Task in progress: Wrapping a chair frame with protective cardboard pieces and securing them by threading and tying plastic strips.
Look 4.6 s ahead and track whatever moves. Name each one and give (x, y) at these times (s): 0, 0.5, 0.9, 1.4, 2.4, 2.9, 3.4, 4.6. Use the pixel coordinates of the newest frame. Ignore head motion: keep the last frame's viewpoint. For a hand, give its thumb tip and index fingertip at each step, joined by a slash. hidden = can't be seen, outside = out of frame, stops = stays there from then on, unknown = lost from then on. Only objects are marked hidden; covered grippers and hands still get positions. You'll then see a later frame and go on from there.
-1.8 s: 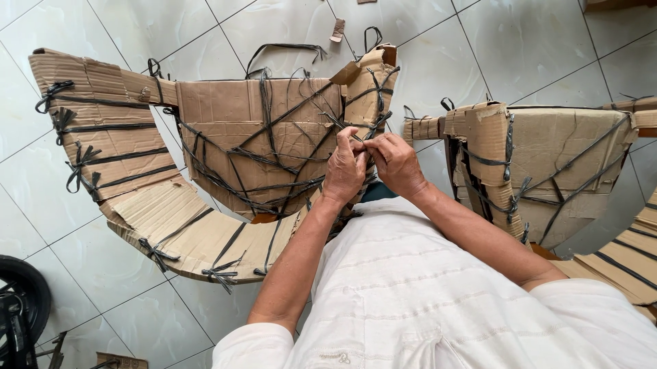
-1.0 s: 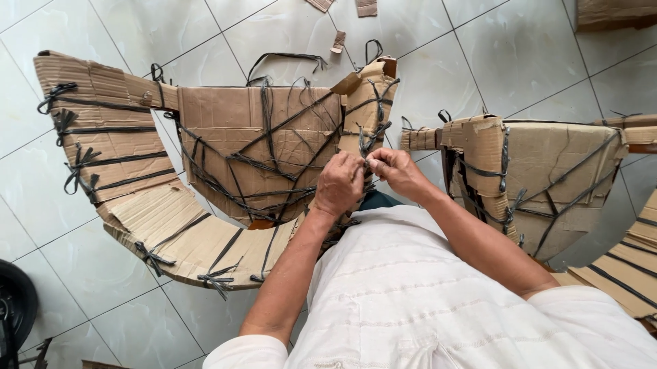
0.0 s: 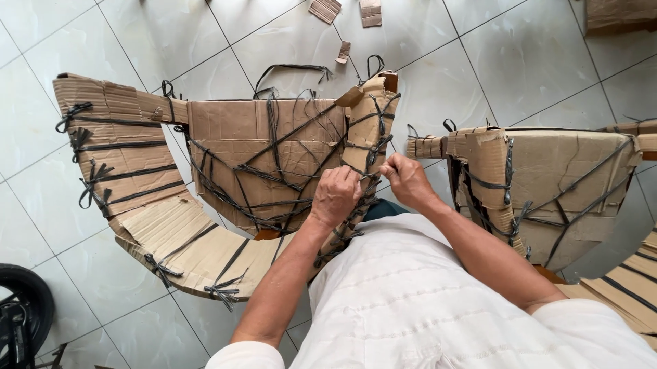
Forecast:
black plastic strip: (371, 174) (357, 195) (357, 195) hidden hidden hidden hidden hidden
left hand: (359, 181)/(354, 180) (359, 206)/(347, 188) (326, 255)/(313, 241) (283, 343)/(284, 334) (198, 352)/(193, 335) (195, 256)/(189, 245) (181, 255)/(177, 256) (178, 248)/(177, 252)
right hand: (381, 167)/(385, 171) (402, 162)/(400, 166) (411, 171)/(411, 167) (342, 244)/(334, 237) (295, 251)/(289, 246) (290, 243)/(287, 238) (294, 239)/(289, 234) (252, 211)/(252, 208)

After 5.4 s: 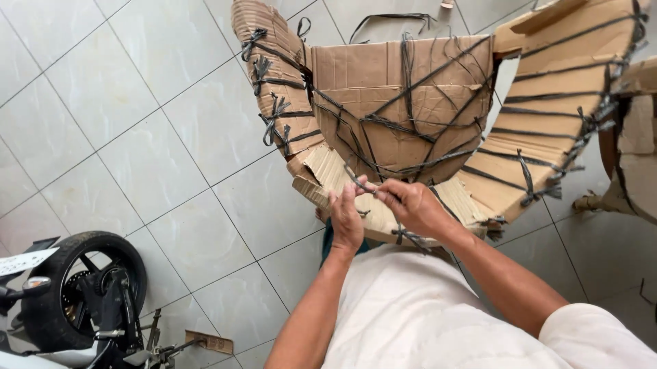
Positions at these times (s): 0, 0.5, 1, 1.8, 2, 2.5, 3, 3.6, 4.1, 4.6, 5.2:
black plastic strip: (372, 191) (350, 240) (334, 260) (435, 271) (515, 236) (407, 236) (359, 177) (329, 176) (285, 194) (310, 163) (310, 169)
left hand: (353, 186)/(367, 182) (262, 183)/(275, 192) (300, 221)/(304, 221) (287, 212)/(298, 222) (269, 198)/(280, 206) (304, 210)/(310, 212) (314, 182)/(322, 183) (287, 199)/(296, 199) (253, 204)/(266, 209) (313, 155)/(316, 175) (298, 177)/(299, 164)
right hand: (379, 194)/(376, 197) (422, 270)/(418, 282) (398, 288)/(398, 268) (459, 231)/(453, 231) (566, 134)/(555, 142) (351, 156)/(350, 159) (343, 166)/(339, 172) (348, 156)/(353, 165) (351, 156)/(359, 164) (316, 184)/(319, 186) (309, 172)/(312, 184)

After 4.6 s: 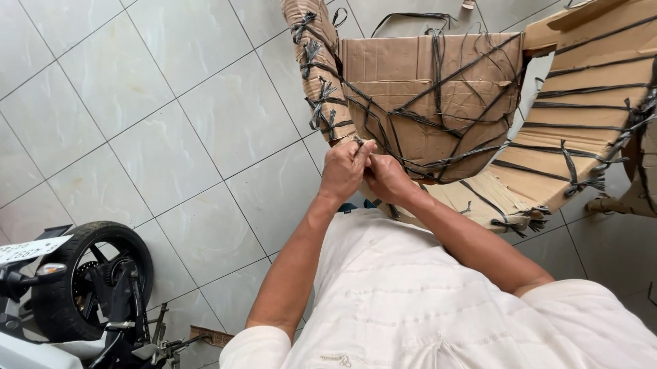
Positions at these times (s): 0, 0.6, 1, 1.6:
left hand: (371, 139)/(371, 161) (353, 162)/(352, 149) (352, 156)/(353, 161) (362, 162)/(367, 165)
right hand: (362, 172)/(366, 174) (359, 158)/(362, 171) (378, 139)/(378, 147) (356, 158)/(364, 159)

